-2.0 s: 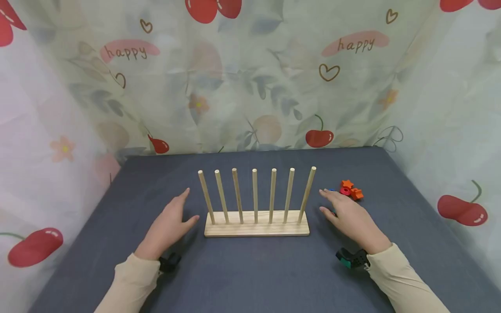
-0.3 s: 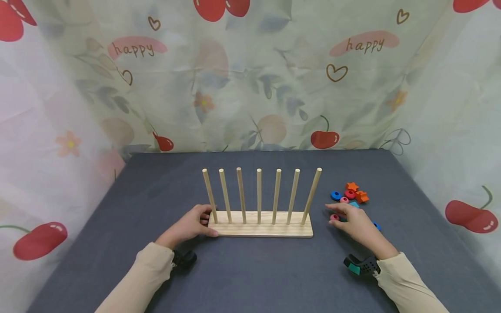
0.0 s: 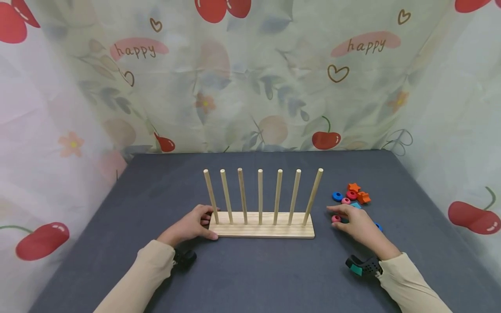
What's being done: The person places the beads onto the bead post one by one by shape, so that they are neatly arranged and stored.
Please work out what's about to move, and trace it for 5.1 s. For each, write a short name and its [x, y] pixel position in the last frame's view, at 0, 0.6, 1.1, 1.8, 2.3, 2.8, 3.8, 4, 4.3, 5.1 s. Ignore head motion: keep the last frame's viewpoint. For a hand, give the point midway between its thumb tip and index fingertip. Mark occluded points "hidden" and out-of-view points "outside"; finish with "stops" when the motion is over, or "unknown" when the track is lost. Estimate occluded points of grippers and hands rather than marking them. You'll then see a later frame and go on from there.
pink round bead: [336, 219] [336, 219] [333, 212] [342, 161] [321, 143] [286, 147] [260, 170] [260, 174] [260, 178] [260, 202]
right hand: [326, 214] [328, 215] [325, 209] [335, 159] [319, 142] [283, 149] [257, 169] [257, 170] [259, 174] [259, 199]

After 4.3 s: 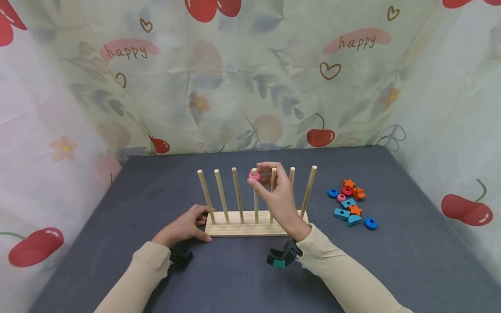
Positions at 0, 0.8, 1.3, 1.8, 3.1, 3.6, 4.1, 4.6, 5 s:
pink round bead: [254, 177] [256, 200] [257, 212] [257, 215] [257, 220] stops
right hand: [253, 173] [254, 198] [255, 209] [255, 212] [256, 213] [260, 212] [274, 220] [308, 201] [346, 172]

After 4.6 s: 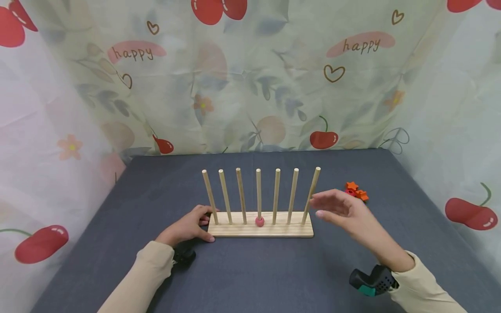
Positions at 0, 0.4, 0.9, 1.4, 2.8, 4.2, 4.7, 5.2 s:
pink round bead: [344, 200] [344, 200] [344, 200] [343, 201] [340, 167] [266, 158] [259, 169] [258, 172]
right hand: [312, 203] [350, 174] [341, 190] [338, 196] [333, 165] [266, 160] [258, 170] [258, 170]

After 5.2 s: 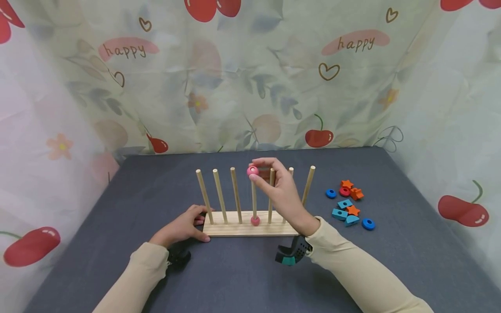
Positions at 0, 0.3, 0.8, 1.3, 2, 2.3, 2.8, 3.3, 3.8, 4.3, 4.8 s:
pink round bead: [253, 171] [253, 178] [254, 204] [254, 214] stops
right hand: [253, 169] [254, 175] [254, 199] [254, 210] [255, 214] [256, 215] [273, 227] [312, 221] [341, 199] [334, 207] [331, 211]

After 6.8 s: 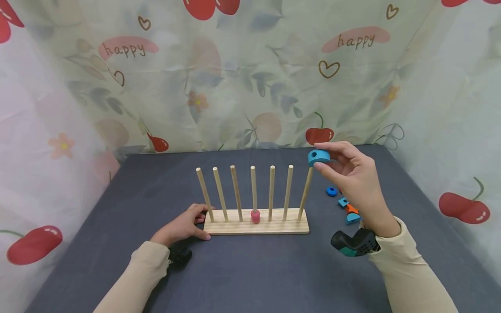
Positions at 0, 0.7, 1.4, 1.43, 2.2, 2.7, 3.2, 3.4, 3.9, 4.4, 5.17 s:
light blue semicircle bead: [319, 157] [280, 162] [272, 167] [272, 167] [271, 194] [270, 212] [270, 216] stops
right hand: [315, 156] [277, 161] [271, 167] [271, 166] [271, 192] [270, 210] [271, 213] stops

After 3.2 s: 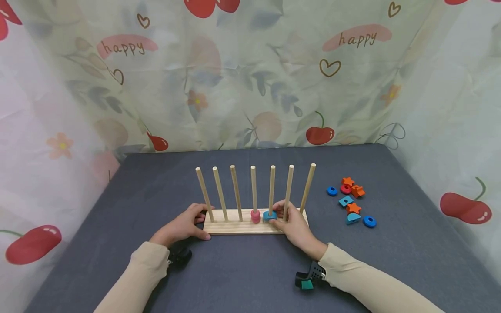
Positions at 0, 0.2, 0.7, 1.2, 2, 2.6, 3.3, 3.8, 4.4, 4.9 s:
light blue semicircle bead: [353, 217] [353, 217] [353, 217] [353, 217] [353, 217] [353, 217] [353, 217] [353, 217] [353, 218] [351, 201]
right hand: [271, 212] [271, 213] [271, 213] [271, 214] [272, 214] [297, 223] [346, 209] [347, 214] [345, 217] [344, 202]

